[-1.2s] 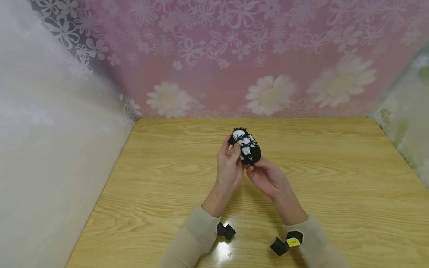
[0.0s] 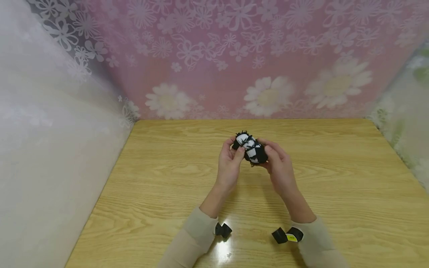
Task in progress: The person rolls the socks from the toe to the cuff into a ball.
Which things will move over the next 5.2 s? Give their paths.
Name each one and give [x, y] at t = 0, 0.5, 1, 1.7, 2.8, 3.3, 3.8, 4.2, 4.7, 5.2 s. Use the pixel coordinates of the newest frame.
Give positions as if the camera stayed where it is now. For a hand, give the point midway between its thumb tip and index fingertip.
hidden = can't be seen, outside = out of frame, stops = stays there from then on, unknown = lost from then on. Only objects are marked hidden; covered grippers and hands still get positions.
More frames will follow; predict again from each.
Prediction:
black and white rolled socks: [251, 149] [261, 153] [262, 155] [268, 154] [258, 150] [262, 152] [261, 151] [262, 149] [256, 150] [255, 150]
left hand: [246, 143] [254, 150] [261, 152] [263, 152] [251, 152] [256, 150] [254, 153] [259, 152] [256, 152] [257, 160]
right hand: [262, 144] [268, 149] [268, 149] [274, 147] [263, 145] [266, 146] [265, 144] [269, 143] [262, 148] [261, 150]

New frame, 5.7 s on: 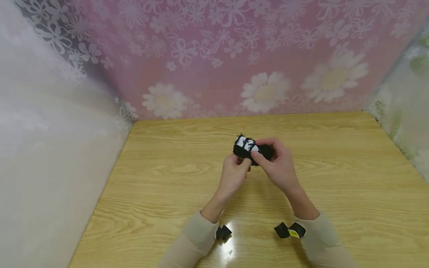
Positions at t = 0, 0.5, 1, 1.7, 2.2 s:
black and white rolled socks: [253, 150] [251, 151] [261, 149] [254, 152] [247, 159]
left hand: [255, 160] [255, 162] [262, 162] [248, 150] [243, 155]
right hand: [258, 148] [255, 150] [266, 146] [268, 145] [261, 153]

